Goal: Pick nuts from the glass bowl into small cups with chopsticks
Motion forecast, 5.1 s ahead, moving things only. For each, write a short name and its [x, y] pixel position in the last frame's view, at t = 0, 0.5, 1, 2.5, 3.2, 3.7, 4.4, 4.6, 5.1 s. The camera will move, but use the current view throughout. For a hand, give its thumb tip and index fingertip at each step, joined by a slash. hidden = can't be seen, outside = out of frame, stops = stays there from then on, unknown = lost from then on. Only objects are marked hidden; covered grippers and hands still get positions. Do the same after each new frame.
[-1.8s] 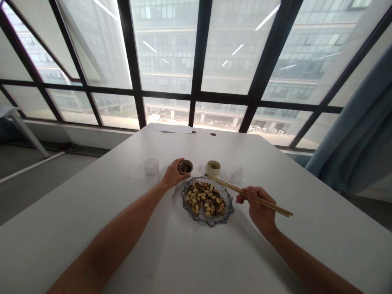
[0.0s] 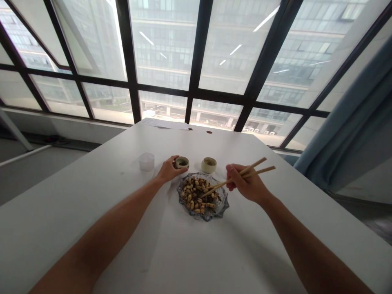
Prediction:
pair of wooden chopsticks: [238, 178] [238, 176] [233, 183] [233, 175] [243, 190] [241, 194] [241, 191] [241, 196] [239, 202]
left hand: [187, 170]/[180, 157] [187, 169]/[180, 157] [187, 169]/[180, 157] [185, 165]/[178, 151] [151, 164]/[140, 150] [150, 165]/[147, 149] [161, 163]/[154, 149] [179, 167]/[172, 152] [184, 171]/[180, 157]
right hand: [224, 168]/[228, 184] [227, 165]/[226, 179] [215, 176]/[223, 190] [230, 165]/[226, 175] [247, 180]/[238, 187] [243, 184]/[235, 190] [245, 181]/[236, 189] [242, 186]/[234, 193] [231, 195]/[228, 199]

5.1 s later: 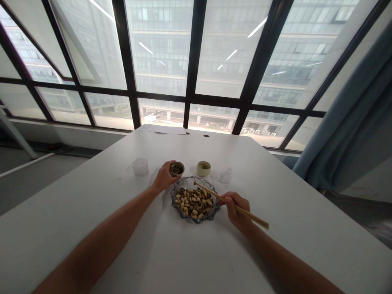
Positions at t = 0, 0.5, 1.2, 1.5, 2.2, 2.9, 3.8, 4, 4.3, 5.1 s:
pair of wooden chopsticks: [230, 204] [221, 186] [214, 188] [231, 185] [220, 191] [229, 182] [227, 186] [230, 180] [236, 177] [265, 172]
left hand: [180, 175]/[175, 161] [180, 176]/[177, 162] [180, 175]/[176, 161] [180, 175]/[176, 161] [181, 174]/[175, 161] [181, 174]/[175, 161] [181, 174]/[175, 161] [181, 173]/[175, 161] [181, 173]/[173, 160] [206, 171]/[204, 158]
right hand: [222, 197]/[220, 201] [213, 180]/[213, 186] [208, 180]/[208, 190] [219, 173]/[221, 190] [210, 178]/[214, 194] [218, 174]/[220, 186] [214, 179]/[218, 192] [224, 168]/[223, 182] [237, 163]/[233, 175] [263, 160]/[252, 169]

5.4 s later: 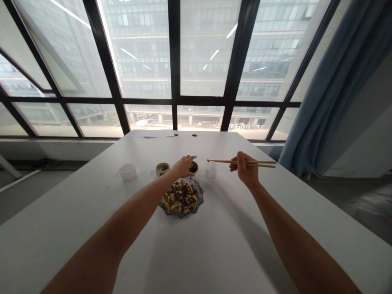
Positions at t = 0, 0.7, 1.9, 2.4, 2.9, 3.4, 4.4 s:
pair of wooden chopsticks: [242, 163] [242, 162] [224, 169] [209, 179] [212, 181] [211, 176] [207, 183]
right hand: [239, 152]/[233, 162] [240, 151]/[233, 162] [219, 158]/[214, 172] [199, 171]/[202, 184] [201, 169]/[205, 185] [202, 167]/[203, 178] [193, 180]/[201, 191]

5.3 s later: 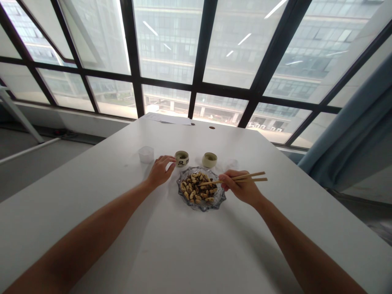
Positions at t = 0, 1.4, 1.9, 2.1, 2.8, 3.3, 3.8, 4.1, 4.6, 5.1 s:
pair of wooden chopsticks: [233, 180] [246, 174] [237, 181] [241, 178] [238, 172] [240, 171] [237, 169] [208, 163] [228, 181] [235, 173]
left hand: [174, 164]/[177, 163] [175, 164]/[177, 163] [175, 164]/[177, 163] [175, 164]/[177, 163] [180, 168]/[181, 160] [179, 170]/[179, 167] [180, 170]/[180, 157] [181, 169]/[179, 156] [180, 168]/[175, 155] [179, 167]/[175, 155]
right hand: [220, 175]/[223, 187] [241, 163]/[233, 174] [227, 170]/[224, 185] [231, 167]/[227, 180] [240, 160]/[231, 172] [244, 158]/[236, 170] [237, 158]/[226, 166] [202, 159]/[201, 165] [222, 168]/[221, 184] [229, 162]/[224, 175]

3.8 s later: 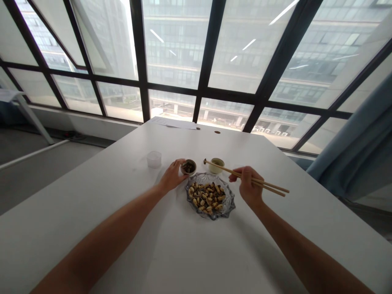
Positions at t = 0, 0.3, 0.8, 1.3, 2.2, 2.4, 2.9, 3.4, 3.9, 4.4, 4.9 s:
pair of wooden chopsticks: [246, 177] [216, 170] [237, 189] [244, 181] [242, 183] [240, 179] [240, 185] [242, 186] [270, 179] [267, 180] [264, 180]
left hand: [187, 175]/[186, 163] [187, 175]/[186, 161] [187, 173]/[182, 160] [185, 172]/[181, 161] [186, 172]/[182, 161] [182, 169]/[179, 158] [160, 163]/[154, 149] [161, 163]/[151, 151] [211, 168]/[208, 154] [215, 174]/[219, 160] [198, 167]/[195, 152]
right hand: [246, 166]/[235, 173] [210, 166]/[209, 171] [231, 176]/[229, 192] [239, 171]/[232, 182] [236, 171]/[229, 181] [243, 167]/[235, 178] [246, 173]/[238, 183] [246, 174]/[237, 184] [279, 170]/[261, 175] [274, 171]/[257, 176] [271, 171]/[254, 177]

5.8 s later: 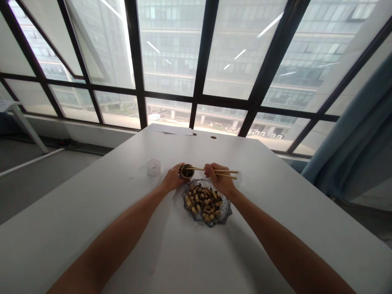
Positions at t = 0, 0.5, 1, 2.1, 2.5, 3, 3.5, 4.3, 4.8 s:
pair of wooden chopsticks: [212, 171] [252, 192] [242, 184] [241, 182] [238, 189] [241, 189] [223, 178] [244, 192] [244, 189]
translucent plastic cup: [153, 167] [153, 167] [153, 167] [153, 167] [153, 167] [158, 164] [165, 164] [158, 165] [157, 167]
left hand: [190, 180]/[186, 163] [190, 175]/[185, 166] [189, 175]/[184, 166] [185, 171]/[180, 160] [165, 163]/[158, 156] [162, 168]/[153, 155] [168, 170]/[163, 157] [164, 168]/[154, 156] [184, 174]/[181, 160]
right hand: [205, 165]/[205, 173] [243, 176]/[243, 195] [233, 173]/[231, 184] [241, 168]/[241, 179] [242, 177]/[238, 187] [246, 179]/[238, 187] [223, 168]/[214, 176] [240, 174]/[236, 195] [236, 177]/[232, 188]

